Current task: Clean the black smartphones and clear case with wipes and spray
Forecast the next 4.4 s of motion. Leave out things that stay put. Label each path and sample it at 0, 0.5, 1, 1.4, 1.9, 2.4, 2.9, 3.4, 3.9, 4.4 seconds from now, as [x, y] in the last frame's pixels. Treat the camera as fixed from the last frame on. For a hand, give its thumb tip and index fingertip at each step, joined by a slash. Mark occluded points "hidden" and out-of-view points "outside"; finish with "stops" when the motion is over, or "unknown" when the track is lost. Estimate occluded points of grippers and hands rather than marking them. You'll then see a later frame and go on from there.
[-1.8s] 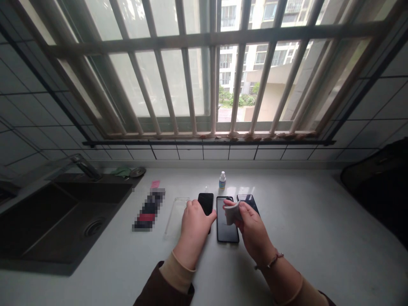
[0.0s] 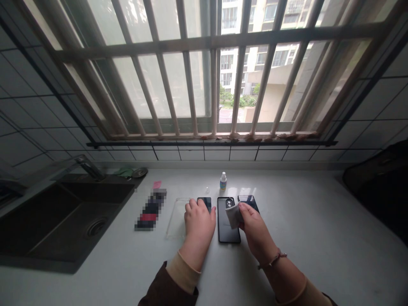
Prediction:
black-rimmed translucent phone case: [228, 221] [228, 221] [225, 209] [225, 211] [234, 227] [233, 227] [231, 229] [218, 211] [227, 222] [220, 215]
gray cleaning wipe: [233, 217] [232, 216] [236, 216] [237, 215] [244, 198] [246, 204] [231, 203] [214, 229] [249, 200] [220, 220]
left hand: [212, 207]/[202, 204] [216, 217]/[216, 217] [215, 203]/[217, 206] [220, 201]/[229, 198] [229, 208]/[243, 212] [228, 207]/[243, 210] [228, 209]/[243, 213] [210, 199]/[227, 205] [221, 203]/[239, 212] [216, 200]/[230, 205]
right hand: [238, 203]/[234, 210] [237, 204]/[232, 211] [241, 202]/[237, 209] [240, 203]/[237, 204] [248, 204]/[242, 195] [251, 199]/[243, 202] [233, 211]/[226, 201] [222, 238]/[210, 233] [255, 197]/[247, 193] [226, 227]/[214, 220]

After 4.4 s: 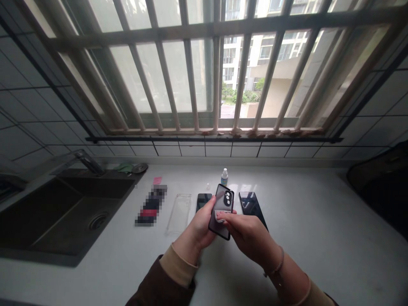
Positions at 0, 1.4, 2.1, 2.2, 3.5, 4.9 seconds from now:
black-rimmed translucent phone case: [221, 212] [218, 207] [231, 228] [233, 232] [221, 208] [204, 201]
gray cleaning wipe: [221, 217] [223, 224] [245, 199] [245, 198] [238, 203] [239, 204]
left hand: [217, 196]/[231, 202] [210, 193]/[224, 200] [228, 206]/[247, 219] [230, 208]/[252, 229] [216, 198]/[222, 200] [198, 192]/[203, 188]
right hand: [227, 224]/[215, 217] [225, 224]/[223, 232] [253, 194]/[243, 198] [254, 194]/[243, 197] [245, 201]/[238, 200] [248, 196]/[239, 197]

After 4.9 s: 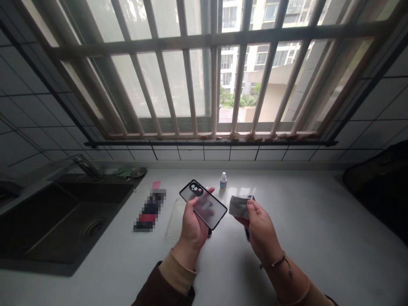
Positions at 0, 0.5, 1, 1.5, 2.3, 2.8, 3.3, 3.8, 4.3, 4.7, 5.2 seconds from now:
black-rimmed translucent phone case: [203, 205] [203, 207] [195, 204] [226, 241] [221, 232] [223, 224] [210, 209] [217, 215] [229, 221] [227, 216] [226, 216]
gray cleaning wipe: [239, 207] [235, 212] [228, 219] [238, 207] [224, 214] [221, 234] [224, 234] [232, 221] [235, 223] [233, 221] [240, 215]
left hand: [198, 196]/[202, 192] [217, 208]/[206, 194] [196, 194]/[199, 193] [230, 215]/[240, 256] [220, 204]/[235, 228] [220, 201]/[230, 212] [199, 194]/[218, 199] [209, 197]/[222, 202] [224, 211]/[219, 204] [234, 255]/[227, 237] [233, 246]/[227, 235]
right hand: [247, 200]/[239, 201] [241, 205]/[231, 202] [237, 208]/[227, 211] [245, 202]/[238, 208] [235, 218]/[223, 214] [230, 235]/[218, 235] [231, 233]/[221, 234] [237, 207]/[232, 214] [236, 210]/[234, 220] [235, 211]/[234, 221] [243, 206]/[241, 214]

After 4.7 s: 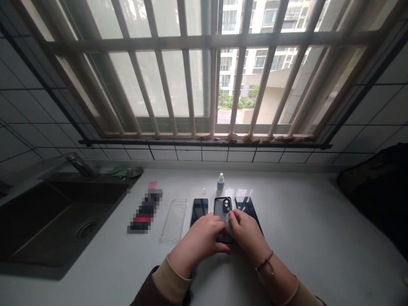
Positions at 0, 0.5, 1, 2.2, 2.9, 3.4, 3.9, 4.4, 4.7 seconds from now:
black-rimmed translucent phone case: [223, 218] [223, 218] [218, 208] stops
large black smartphone: [248, 210] [248, 210] [248, 210] [229, 220] [234, 237] [229, 237] [213, 218] [216, 222] [223, 242]
gray cleaning wipe: [229, 223] [237, 217] [244, 220] [232, 223] [249, 201] [227, 203] [214, 223] [230, 223] [235, 203]
left hand: [230, 257]/[224, 239] [229, 248]/[224, 237] [247, 260]/[247, 233] [216, 202]/[234, 207] [224, 209]/[247, 225] [222, 209]/[240, 223] [205, 201]/[226, 211] [209, 200]/[229, 207] [219, 208]/[245, 230]
right hand: [231, 213]/[231, 223] [240, 208]/[238, 215] [249, 210]/[248, 213] [234, 207]/[234, 219] [255, 196]/[248, 201] [233, 212]/[225, 202] [219, 232]/[208, 227] [238, 211]/[227, 213] [238, 207]/[232, 201]

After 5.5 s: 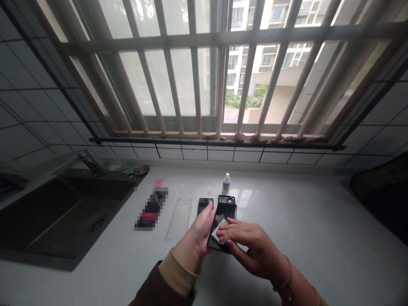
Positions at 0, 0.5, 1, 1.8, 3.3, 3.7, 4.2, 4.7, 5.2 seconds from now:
large black smartphone: [222, 228] [222, 226] [222, 228] [222, 228] [224, 223] [216, 213] [204, 206] stops
gray cleaning wipe: [220, 232] [237, 229] [228, 211] [255, 209] [238, 205] [227, 220] [229, 239] [239, 215] [238, 214]
left hand: [217, 201]/[235, 208] [216, 200]/[235, 210] [218, 201]/[236, 207] [227, 209]/[230, 213] [228, 205]/[232, 211] [216, 199]/[219, 204] [199, 194]/[205, 194] [200, 195]/[204, 192] [205, 195]/[206, 196]
right hand: [229, 244]/[219, 244] [246, 220]/[234, 222] [237, 219]/[227, 214] [264, 199]/[254, 201] [243, 213]/[235, 204] [237, 229]/[225, 222] [234, 227]/[223, 228] [245, 204]/[235, 207] [245, 204]/[236, 205]

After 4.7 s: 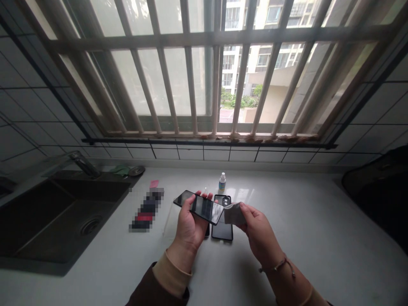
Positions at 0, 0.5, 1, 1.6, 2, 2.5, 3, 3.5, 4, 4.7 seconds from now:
large black smartphone: [199, 207] [198, 207] [193, 207] [219, 235] [222, 242] [222, 237] [212, 225] [201, 212] [208, 211] [228, 221]
gray cleaning wipe: [234, 214] [233, 213] [225, 221] [242, 209] [233, 207] [217, 225] [208, 237] [210, 244] [236, 226] [236, 226]
left hand: [195, 195]/[199, 193] [200, 196]/[201, 196] [200, 196]/[193, 197] [229, 218]/[240, 224] [228, 212]/[239, 236] [230, 217]/[232, 222] unknown
right hand: [240, 203]/[230, 207] [239, 203]/[231, 204] [230, 212]/[219, 212] [246, 198]/[239, 200] [240, 210]/[231, 205] [228, 233]/[217, 229] [221, 265]/[208, 261] [219, 257]/[211, 258] [244, 215]/[234, 224] [234, 207]/[232, 220]

